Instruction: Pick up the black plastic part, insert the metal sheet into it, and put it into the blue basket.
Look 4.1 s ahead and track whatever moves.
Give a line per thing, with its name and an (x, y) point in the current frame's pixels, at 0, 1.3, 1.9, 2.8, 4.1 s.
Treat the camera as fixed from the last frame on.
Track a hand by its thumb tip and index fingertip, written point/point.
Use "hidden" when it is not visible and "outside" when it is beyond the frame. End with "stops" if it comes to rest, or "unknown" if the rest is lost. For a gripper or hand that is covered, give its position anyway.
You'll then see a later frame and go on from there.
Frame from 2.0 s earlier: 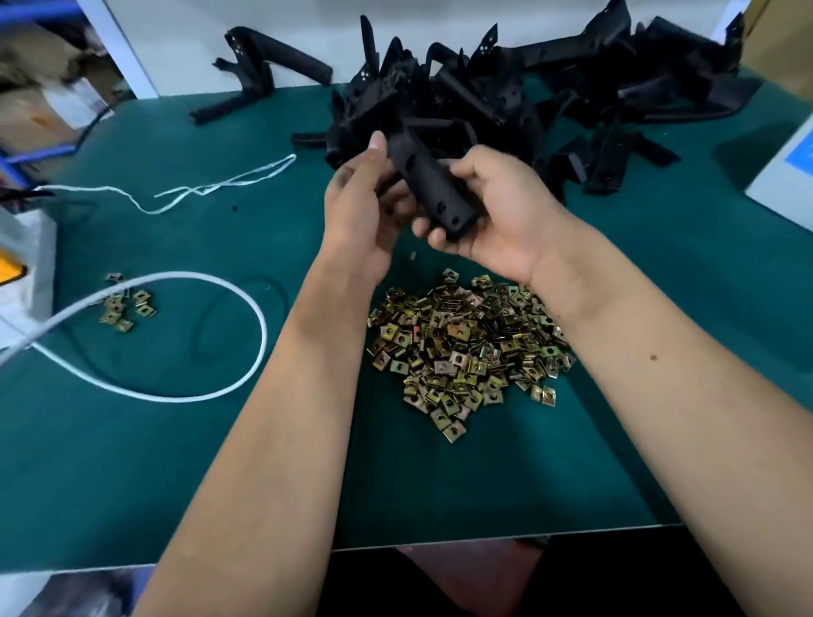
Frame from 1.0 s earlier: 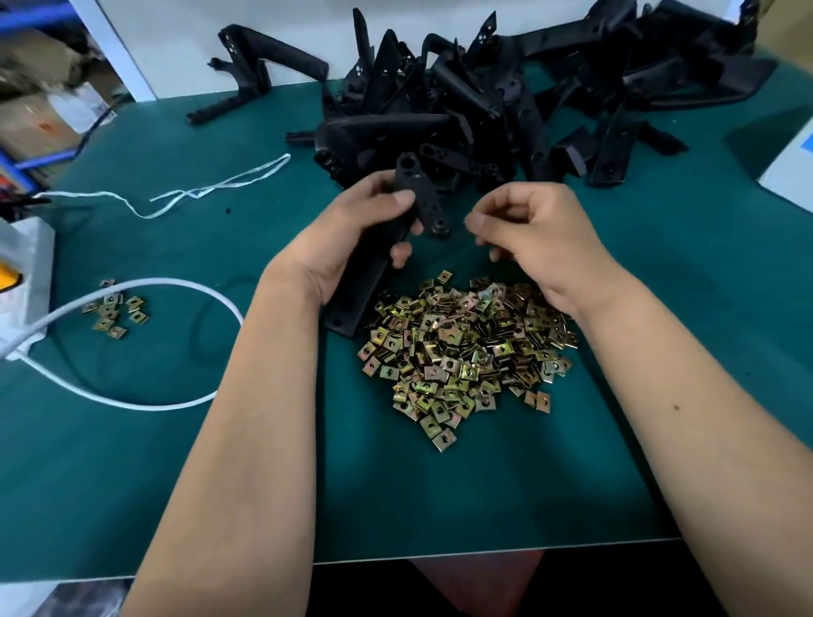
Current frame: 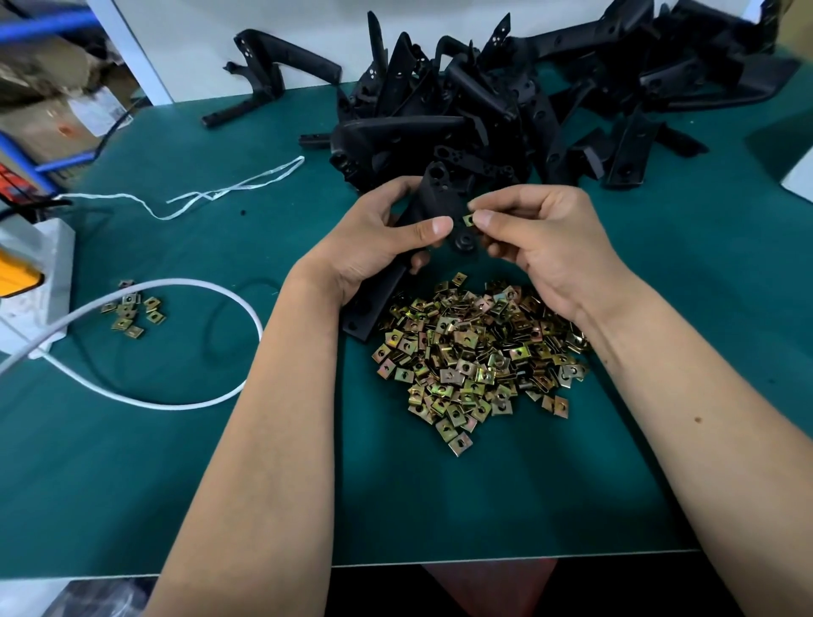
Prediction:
black plastic bracket: (404, 254) (393, 247) (410, 259) (415, 267) (411, 228)
brass metal clip: (470, 220) (443, 214) (465, 244) (476, 261) (458, 220)
brass metal clip: hidden (466, 255) (474, 204) (469, 217) (442, 184)
left hand: (450, 223)/(446, 197) (425, 202)/(429, 192) (446, 219)/(456, 206) (460, 232)/(474, 210) (436, 202)/(434, 195)
right hand: (475, 222)/(471, 209) (466, 254)/(468, 250) (482, 200)/(474, 210) (474, 208)/(476, 232) (446, 222)/(460, 236)

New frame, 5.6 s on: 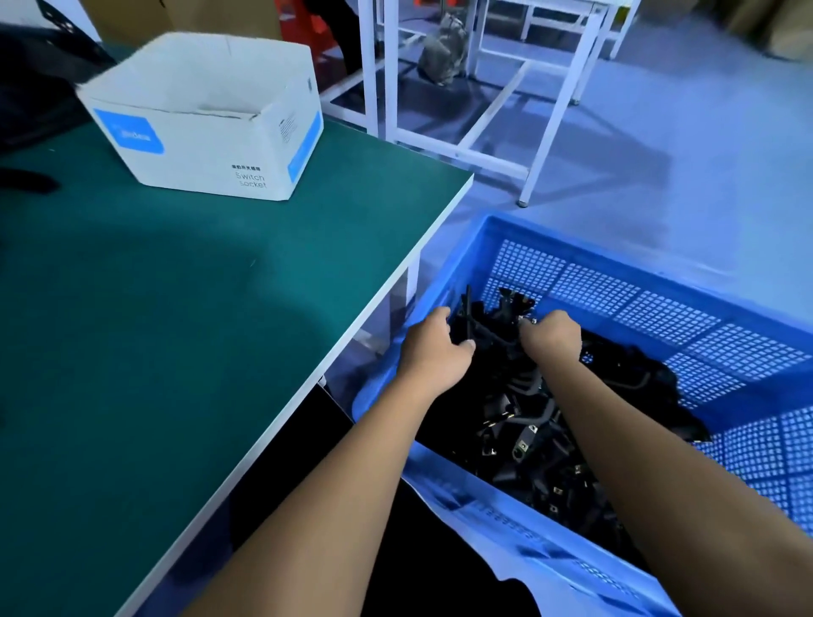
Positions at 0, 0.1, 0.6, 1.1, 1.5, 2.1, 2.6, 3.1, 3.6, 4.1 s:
left hand: (471, 341)/(450, 316) (476, 311)/(465, 284) (193, 184)/(179, 157) outside outside outside outside outside outside outside
right hand: (520, 319)/(537, 337) (522, 302)/(530, 321) (249, 136)/(253, 157) outside outside outside outside outside outside outside

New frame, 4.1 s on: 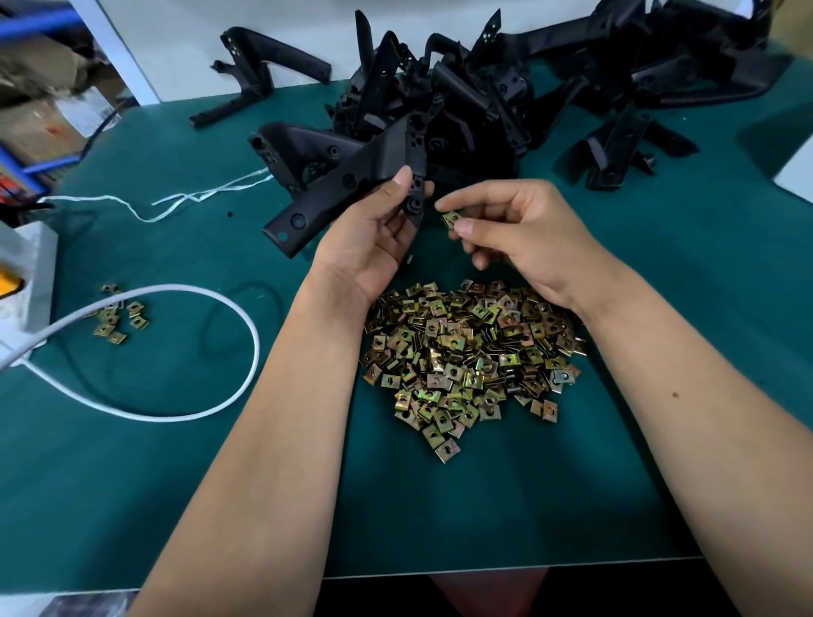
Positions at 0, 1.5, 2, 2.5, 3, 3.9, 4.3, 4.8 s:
black plastic bracket: (356, 178) (350, 180) (346, 180) (349, 178) (347, 179) (378, 172) (388, 177) (393, 178)
left hand: (411, 183)/(421, 181) (408, 181)/(405, 178) (404, 176)/(407, 179) (405, 176)/(404, 172) (401, 174)/(401, 175) (421, 185)/(423, 184) (431, 193)/(432, 190) (434, 196)/(441, 194)
right hand: (457, 232)/(442, 211) (446, 252)/(433, 246) (421, 291)/(415, 288) (444, 230)/(434, 232) (422, 281)/(427, 279) (462, 185)/(464, 191) (462, 198)/(474, 178) (462, 202)/(481, 178)

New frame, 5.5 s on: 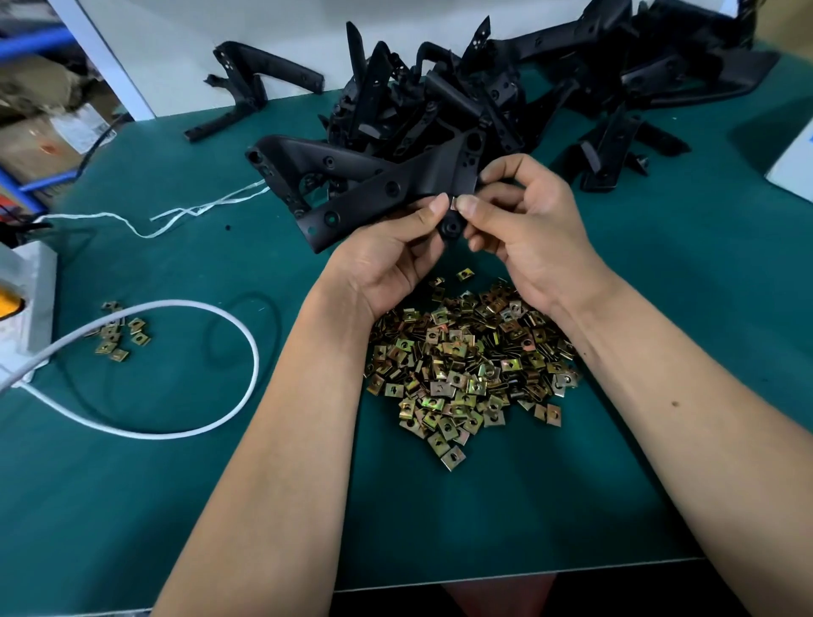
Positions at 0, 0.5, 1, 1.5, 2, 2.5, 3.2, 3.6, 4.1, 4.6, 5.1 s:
black plastic bracket: (400, 186) (385, 183) (323, 193) (357, 194) (374, 195) (376, 197) (384, 203) (383, 204) (400, 199) (408, 188) (420, 193)
brass metal clip: (453, 202) (449, 200) (378, 209) (410, 217) (425, 223) (424, 231) (437, 233) (436, 233) (440, 228) (444, 224) (449, 219)
left hand: (445, 208)/(444, 206) (442, 206)/(437, 200) (377, 178)/(383, 177) (414, 170)/(430, 189) (431, 176)/(448, 202) (435, 185)/(446, 200) (447, 190)/(464, 207) (442, 191)/(458, 203) (456, 218)/(464, 211) (458, 208)/(467, 209) (437, 190)/(465, 209)
right hand: (460, 207)/(480, 183) (455, 201)/(457, 212) (418, 302)/(439, 292) (463, 204)/(459, 187) (460, 204)/(466, 190) (457, 207)/(468, 193) (464, 205)/(473, 192) (459, 201)/(465, 197) (454, 194)/(466, 212) (463, 189)/(481, 213) (485, 172)/(467, 189)

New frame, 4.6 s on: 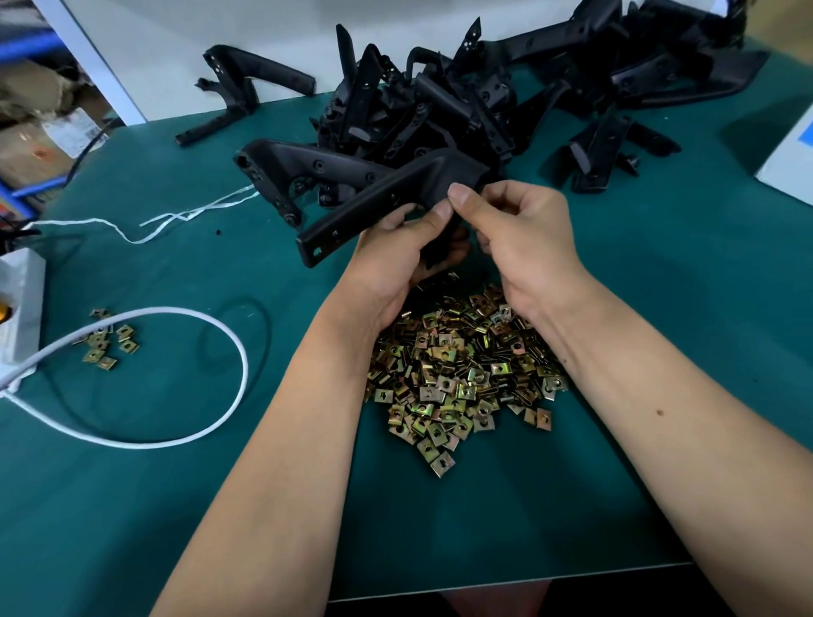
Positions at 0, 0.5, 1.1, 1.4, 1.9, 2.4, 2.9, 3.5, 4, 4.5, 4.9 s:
black plastic bracket: (396, 191) (408, 195) (403, 198) (411, 205) (382, 182) (383, 185) (383, 180) outside outside outside hidden
brass metal clip: (450, 185) (453, 179) (456, 192) (459, 201) (437, 217) (433, 228) (436, 228) outside hidden hidden hidden
left hand: (448, 210)/(456, 212) (426, 193)/(454, 211) (429, 200)/(444, 222) (446, 220)/(450, 189) (449, 224)/(435, 203) (447, 234)/(437, 214) (441, 238)/(440, 215) outside outside outside outside
right hand: (451, 192)/(470, 216) (473, 174)/(455, 191) (462, 194)/(457, 210) (461, 203)/(461, 226) (468, 223)/(455, 179) (453, 230)/(448, 210) (452, 224)/(447, 209) outside outside outside outside

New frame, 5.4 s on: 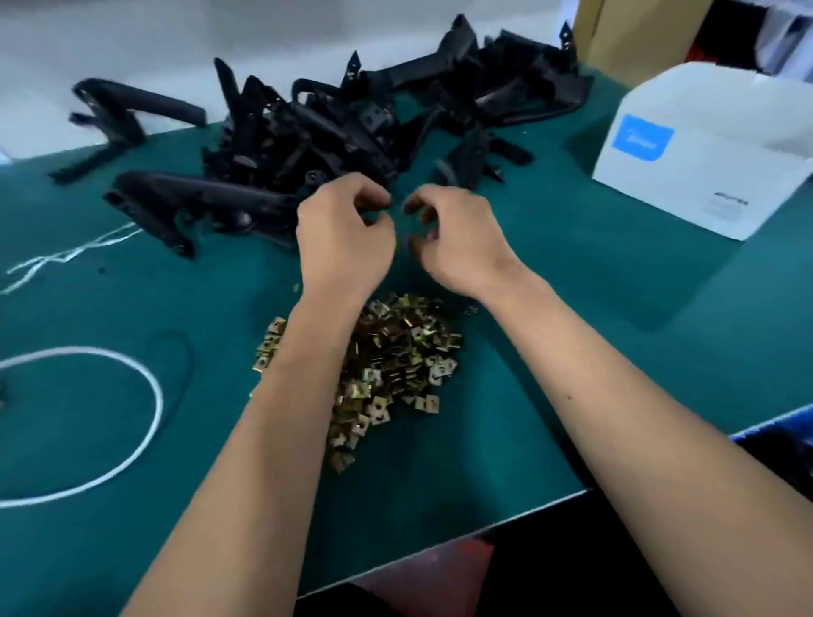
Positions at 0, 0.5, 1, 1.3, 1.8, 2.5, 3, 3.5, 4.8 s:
black plastic bracket: hidden (297, 204) (281, 173) (212, 194) (202, 198) (219, 205) (236, 208) (240, 208) (246, 209)
brass metal clip: (318, 297) (318, 297) (318, 297) (318, 297) (325, 263) (336, 212) (323, 219) (323, 238) (321, 239)
left hand: (378, 213)/(391, 200) (252, 237)/(261, 223) (208, 157)/(308, 188) (253, 225)/(244, 186) (249, 211)/(236, 176) (277, 202)/(271, 199) (290, 206)/(287, 204) (296, 210)/(289, 210) (297, 208)/(293, 211)
right hand: (407, 242)/(405, 215) (317, 210)/(328, 195) (311, 196)/(303, 169) (347, 235)/(342, 214) (320, 300)/(317, 293) (341, 211)/(330, 209) (332, 228)/(323, 220) (331, 240)/(319, 227) (328, 243)/(333, 225)

